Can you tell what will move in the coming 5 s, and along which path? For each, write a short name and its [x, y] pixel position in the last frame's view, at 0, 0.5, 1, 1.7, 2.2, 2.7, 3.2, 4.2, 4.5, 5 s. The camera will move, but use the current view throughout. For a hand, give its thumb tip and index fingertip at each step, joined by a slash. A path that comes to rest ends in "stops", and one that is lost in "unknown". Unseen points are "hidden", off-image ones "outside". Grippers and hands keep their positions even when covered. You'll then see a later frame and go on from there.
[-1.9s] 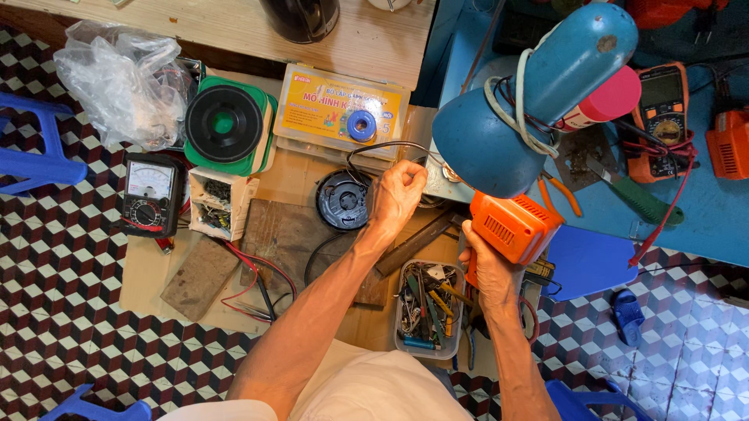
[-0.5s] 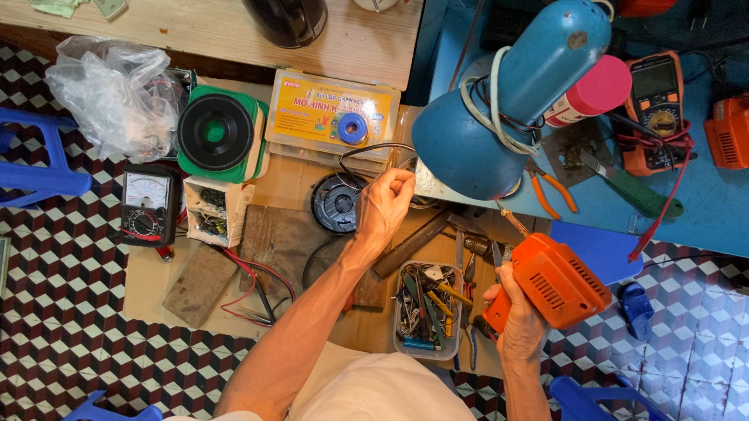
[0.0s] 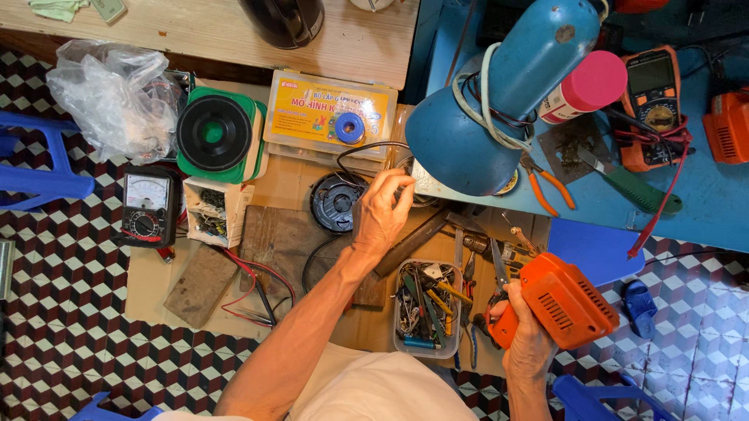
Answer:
orange soldering gun: [562, 303] [562, 314] [561, 313] [556, 308] [551, 307] [580, 317] [727, 234] [734, 217] stops
small round white connector: [438, 168] [438, 168] [438, 168] [438, 168] [438, 168] [438, 168] [438, 168] [438, 168] [444, 166] [456, 178]
black electrical cord: [371, 145] [371, 145] [371, 145] [371, 145] [371, 145] [371, 145] [371, 145] [371, 145] [371, 145] [411, 150]
left hand: [412, 187]/[409, 181] [414, 196]/[416, 191] [418, 199]/[420, 193] [417, 200]/[417, 198] [416, 200]/[415, 200] [419, 207]/[420, 204] [420, 210]/[419, 204] [408, 210]/[406, 199] [394, 203]/[391, 187] [420, 159]/[417, 151]
right hand: [513, 288]/[521, 281] [514, 300]/[522, 291] [512, 298]/[517, 293] [506, 296]/[512, 290] [502, 297]/[510, 288] [534, 301]/[546, 300] [710, 255]/outside [452, 193]/[471, 172] [437, 175]/[455, 153] [450, 181]/[464, 164]

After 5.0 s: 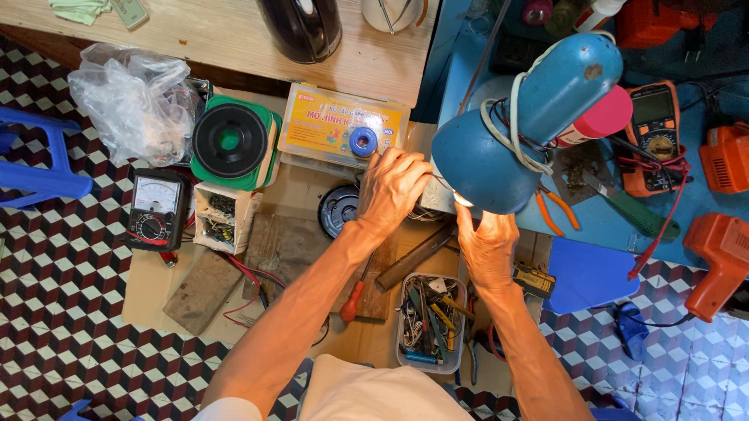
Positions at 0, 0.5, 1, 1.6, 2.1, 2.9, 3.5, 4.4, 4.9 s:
small round white connector: [463, 199] [475, 206] [476, 205] [478, 206] [477, 205] [470, 202] [469, 199] [466, 196] [460, 194]
black electrical cord: [424, 171] [431, 179] [438, 185] [439, 191] [437, 190] [435, 183] [434, 184] [426, 182] [422, 184]
left hand: [429, 178]/[426, 171] [438, 184]/[434, 178] [439, 192]/[442, 185] [440, 198]/[442, 191] [439, 199]/[441, 191] [438, 192]/[440, 187] [440, 193]/[440, 186] [431, 191]/[432, 184] [426, 191]/[426, 184]
right hand: [457, 202]/[472, 187] [464, 218]/[485, 190] [469, 217]/[481, 198] [503, 183]/[483, 198] [495, 187]/[479, 198] [486, 190]/[476, 192] [482, 190]/[472, 191] [484, 191]/[474, 185] [470, 195]/[480, 180]

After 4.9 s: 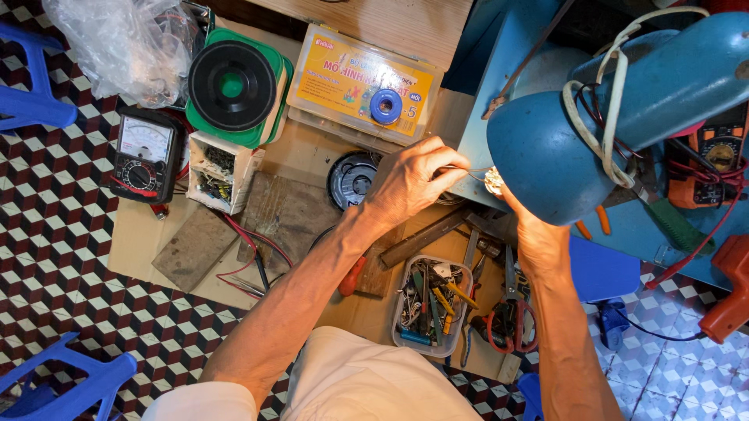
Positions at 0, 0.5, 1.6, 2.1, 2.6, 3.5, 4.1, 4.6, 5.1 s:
orange soldering gun: [735, 269] [735, 269] outside [601, 278] [583, 272] [586, 278] [557, 280] [555, 270] [555, 270]
small round white connector: [495, 181] [501, 184] [501, 184] [501, 184] [501, 184] [512, 189] stops
black electrical cord: [466, 172] [451, 162] [453, 177] [470, 186] [450, 177] [415, 160] stops
left hand: [461, 175]/[462, 167] [448, 164]/[446, 156] [453, 184]/[458, 160] [483, 207]/[486, 172] [505, 206]/[503, 167] [517, 202]/[504, 173] [511, 201]/[505, 176] stops
right hand: [507, 185]/[521, 167] [518, 198]/[524, 188] [712, 350]/[738, 345] [560, 267]/[565, 268] [542, 262]/[549, 262] [542, 262]/[546, 269] [505, 270]/[512, 263] [503, 265]/[507, 261] [503, 263]/[506, 261]

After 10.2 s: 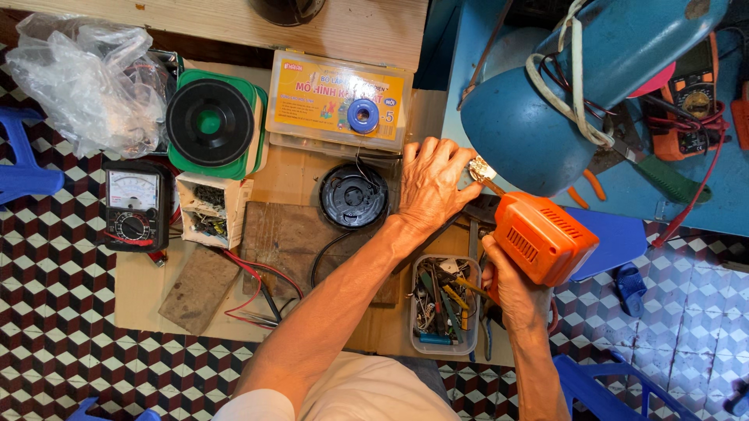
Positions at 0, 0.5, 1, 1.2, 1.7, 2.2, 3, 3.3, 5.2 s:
orange soldering gun: [542, 239] [549, 243] [590, 273] [594, 280] [645, 262] [741, 225] outside outside hidden
black electrical cord: [380, 156] [381, 157] [380, 157] [380, 157] [384, 161] [387, 156] [382, 152] [381, 154] [401, 156]
left hand: [479, 181]/[472, 157] [484, 179]/[472, 158] [485, 181]/[471, 158] [484, 181]/[470, 159] [480, 183]/[469, 157] [482, 189]/[473, 162] [482, 179]/[469, 154] [481, 180]/[469, 150] [344, 211]/[340, 209]
right hand: [488, 241]/[492, 240] [490, 243]/[494, 239] [524, 257]/[526, 250] [529, 263]/[532, 255] [610, 265]/[642, 276] [695, 237]/[729, 254] [594, 219]/[628, 205] [520, 191]/[550, 166] unknown

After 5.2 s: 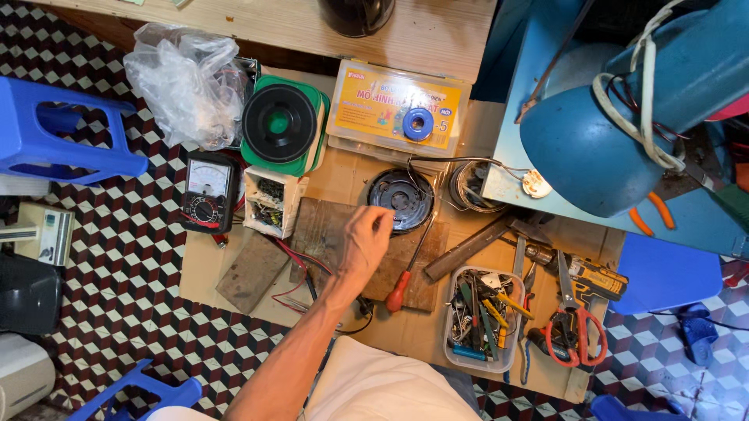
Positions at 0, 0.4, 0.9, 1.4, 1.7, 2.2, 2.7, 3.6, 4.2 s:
orange soldering gun: hidden hidden [641, 386] [629, 352] [647, 308] [630, 274] [621, 267] stops
thin solder wire: [438, 187] [426, 183] [461, 192] [480, 200] [514, 183] hidden hidden hidden hidden
left hand: [393, 215]/[390, 213] [417, 195]/[413, 185] [460, 227]/[466, 216] [472, 213]/[476, 202] [509, 185]/[512, 179] [515, 175]/[517, 166] [524, 179]/[528, 166] [525, 179]/[511, 186] [524, 180]/[508, 183]

